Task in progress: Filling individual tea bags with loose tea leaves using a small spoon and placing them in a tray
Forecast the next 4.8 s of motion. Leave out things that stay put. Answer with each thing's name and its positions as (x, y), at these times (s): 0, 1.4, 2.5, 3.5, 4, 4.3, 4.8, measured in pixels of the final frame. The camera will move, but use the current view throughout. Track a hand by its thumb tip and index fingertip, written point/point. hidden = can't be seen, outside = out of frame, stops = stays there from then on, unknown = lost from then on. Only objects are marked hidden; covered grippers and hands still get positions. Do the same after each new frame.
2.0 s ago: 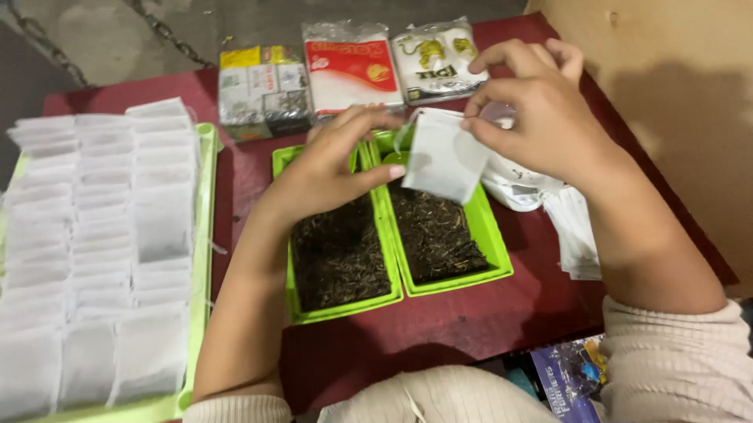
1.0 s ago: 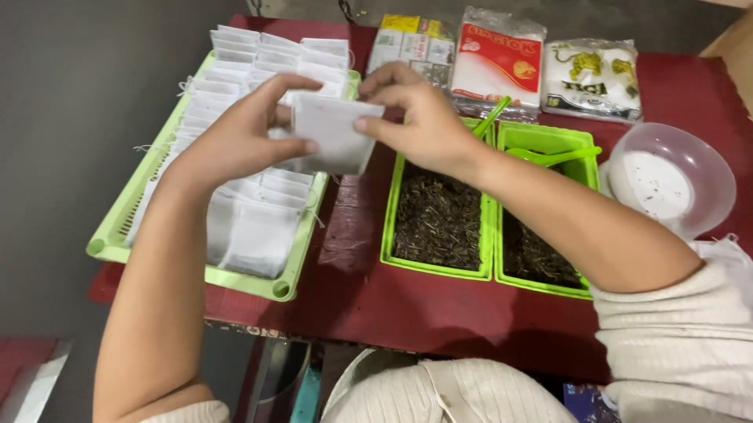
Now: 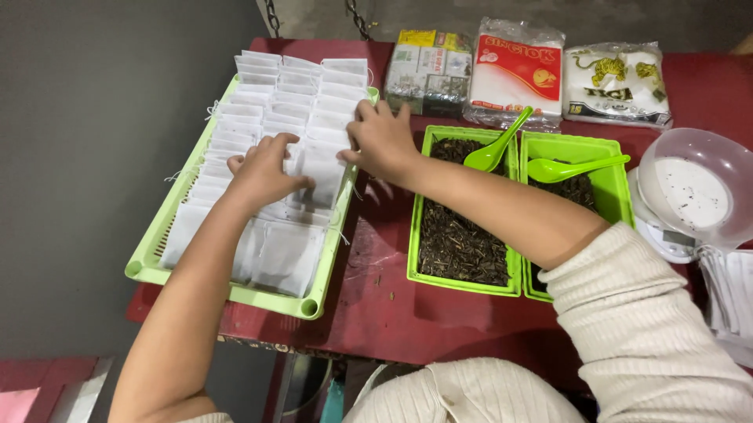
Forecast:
white drawstring tea bag: (315, 176) (324, 168) stops
white drawstring tea bag: hidden hidden (752, 293) outside (578, 193) (539, 167) (540, 148)
left hand: (309, 183)/(296, 142) (324, 183)/(316, 138) (595, 237)/(627, 190) (540, 203)/(562, 159) (570, 182)/(585, 162) (540, 155)/(531, 150) (543, 138)/(532, 136)
right hand: (340, 156)/(358, 151) (348, 209)/(344, 181) (752, 270)/outside outside (576, 167)/(581, 168) (567, 157)/(579, 137) (577, 146)/(583, 140)

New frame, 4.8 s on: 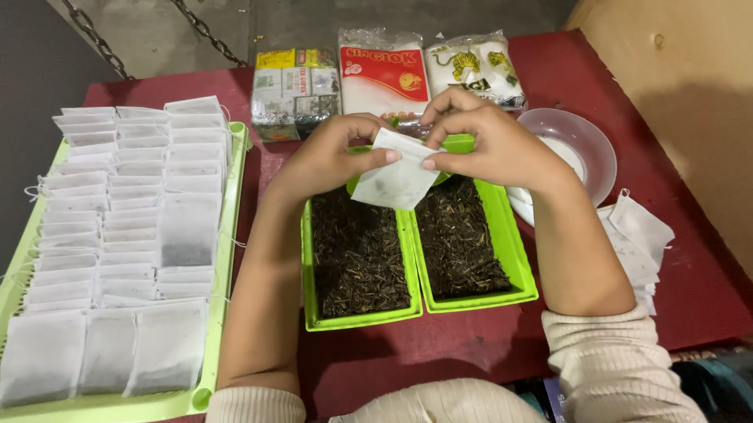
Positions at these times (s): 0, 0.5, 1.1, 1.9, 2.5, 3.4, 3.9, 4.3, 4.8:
white drawstring tea bag: (397, 172) (397, 179) (402, 176) (402, 175) (405, 191) (412, 187) (406, 140) stops
left hand: (398, 160)/(389, 158) (400, 173)/(396, 166) (390, 177)/(391, 173) (390, 172)/(391, 165) (400, 182)/(390, 177) (395, 173)/(403, 161) (395, 163)/(406, 76) (392, 180)/(408, 114) (400, 187)/(409, 135)
right hand: (429, 163)/(433, 156) (417, 169)/(414, 166) (415, 181)/(417, 182) (419, 172)/(425, 166) (421, 178)/(425, 173) (421, 183)/(434, 172) (431, 163)/(442, 151) (433, 151)/(435, 151) (431, 155)/(441, 153)

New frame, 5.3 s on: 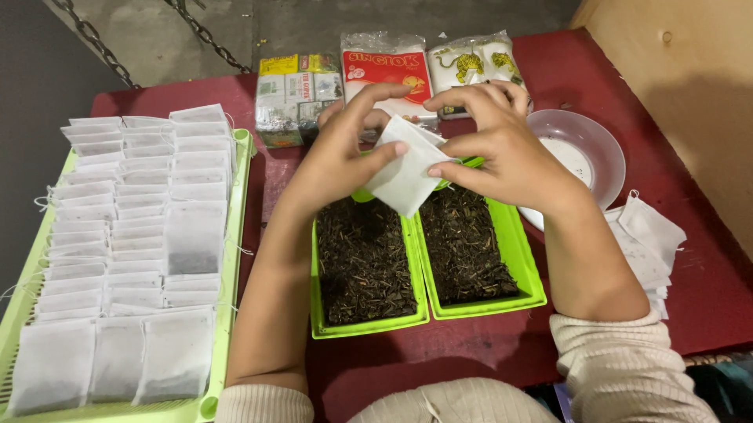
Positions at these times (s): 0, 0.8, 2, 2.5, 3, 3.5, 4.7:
white drawstring tea bag: (405, 167) (418, 150) (338, 131) (340, 133) (339, 134) (321, 127) (333, 127)
green plastic spoon: (364, 194) (364, 194) (364, 194) (369, 175) (368, 177) (352, 166) (376, 172)
left hand: (405, 152)/(410, 92) (409, 187)/(434, 108) (357, 124)/(343, 100) (361, 127)/(347, 103) (359, 127)/(344, 105) (340, 117)/(321, 94) (357, 125)/(341, 106)
right hand: (428, 174)/(440, 172) (441, 149)/(434, 153) (493, 162)/(472, 160) (389, 163)/(382, 126) (389, 163)/(384, 149) (371, 170)/(362, 163) (404, 150)/(394, 152)

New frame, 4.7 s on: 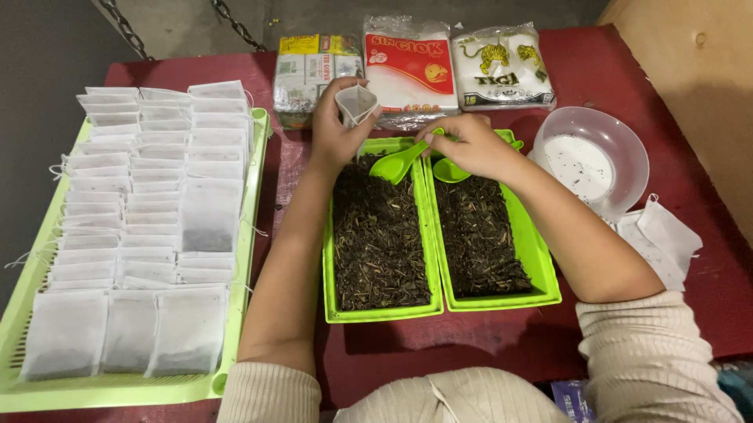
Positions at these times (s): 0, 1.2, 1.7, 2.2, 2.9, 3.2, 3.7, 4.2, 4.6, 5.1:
white drawstring tea bag: (356, 110) (369, 118) (361, 113) (364, 115) (366, 115) (367, 115) (378, 122) (353, 108) (359, 109) (364, 111)
green plastic spoon: (406, 157) (409, 87) (425, 102) (406, 163) (410, 185) (421, 161) (418, 97) (425, 128) (411, 192) (412, 195)
left hand: (380, 110)/(366, 89) (393, 125)/(385, 100) (388, 121)/(379, 101) (383, 117)/(378, 98) (384, 119)/(378, 100) (386, 121)/(381, 103) (399, 134)/(396, 103) (374, 108)/(368, 90) (385, 117)/(378, 99) (387, 119)/(381, 101)
right hand: (427, 138)/(415, 140) (450, 71)/(438, 64) (461, 112)/(458, 100) (427, 149)/(427, 144) (426, 159)/(426, 155) (448, 129)/(444, 132) (456, 105)/(454, 91) (462, 114)/(459, 109) (427, 173)/(426, 168) (428, 166)/(425, 165)

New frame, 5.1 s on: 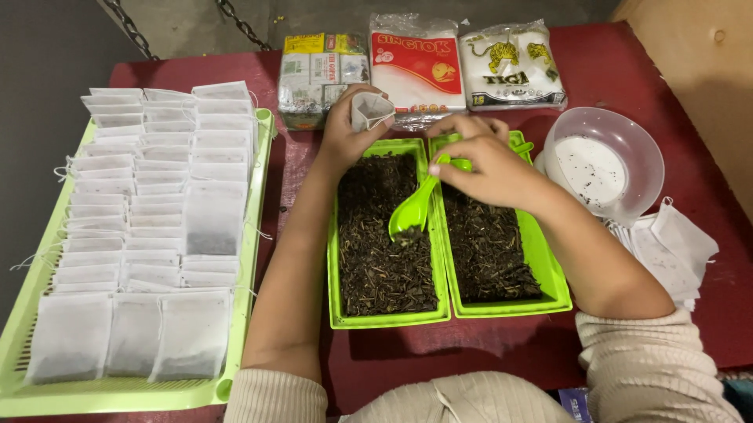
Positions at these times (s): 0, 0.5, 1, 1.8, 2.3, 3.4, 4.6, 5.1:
white drawstring tea bag: (371, 114) (380, 124) (387, 128) (343, 122) (346, 122) (364, 129) (421, 122) (436, 127)
green plastic spoon: (419, 201) (436, 127) (426, 107) (409, 181) (406, 168) (387, 94) (401, 188) (401, 188)
left hand: (393, 122)/(387, 104) (401, 139)/(401, 117) (409, 147)/(407, 114) (336, 94)/(355, 81) (336, 96)/(360, 83) (387, 122)/(389, 100) (430, 116)/(428, 84) (425, 165)/(429, 126)
right hand: (436, 172)/(433, 170) (480, 99)/(474, 105) (466, 111)/(462, 96) (434, 167)/(429, 162) (430, 159)/(430, 149) (412, 105)/(414, 94) (437, 112)/(446, 106) (447, 152)/(448, 142)

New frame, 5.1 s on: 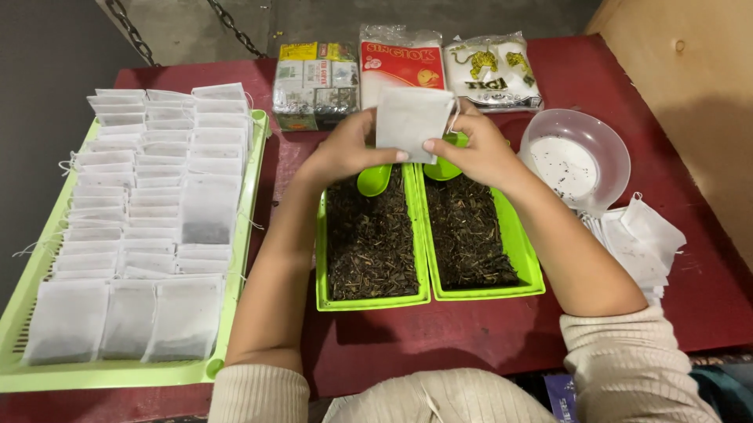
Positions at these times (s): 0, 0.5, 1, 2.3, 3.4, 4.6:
white drawstring tea bag: (413, 123) (405, 139) (404, 134) (410, 132) (413, 141) (406, 126)
left hand: (404, 158)/(407, 123) (406, 176)/(403, 144) (409, 175)/(408, 147) (408, 170)/(410, 150) (405, 169)/(408, 144) (408, 162)/(410, 143)
right hand: (424, 147)/(425, 137) (416, 179)/(415, 159) (417, 170)/(418, 156) (417, 165)/(420, 154) (417, 168)/(419, 146) (417, 166)/(417, 148)

